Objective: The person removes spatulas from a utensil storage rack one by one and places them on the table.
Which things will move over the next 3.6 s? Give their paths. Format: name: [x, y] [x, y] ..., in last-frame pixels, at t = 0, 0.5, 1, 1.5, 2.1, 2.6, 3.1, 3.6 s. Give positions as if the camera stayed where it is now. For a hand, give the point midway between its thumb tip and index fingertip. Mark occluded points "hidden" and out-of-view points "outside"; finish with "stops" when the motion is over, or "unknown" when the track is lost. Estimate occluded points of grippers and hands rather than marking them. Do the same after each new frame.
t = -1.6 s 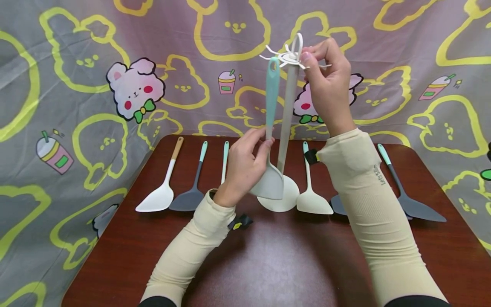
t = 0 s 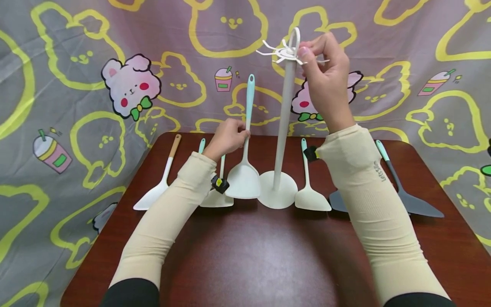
pale gray spatula with mint handle: [246, 147] [251, 152] [254, 159] [252, 167] [252, 170] [251, 172] [251, 173] hidden
left hand: [249, 135] [254, 140] [255, 149] [253, 158] [251, 164] [251, 167] [251, 169] unknown

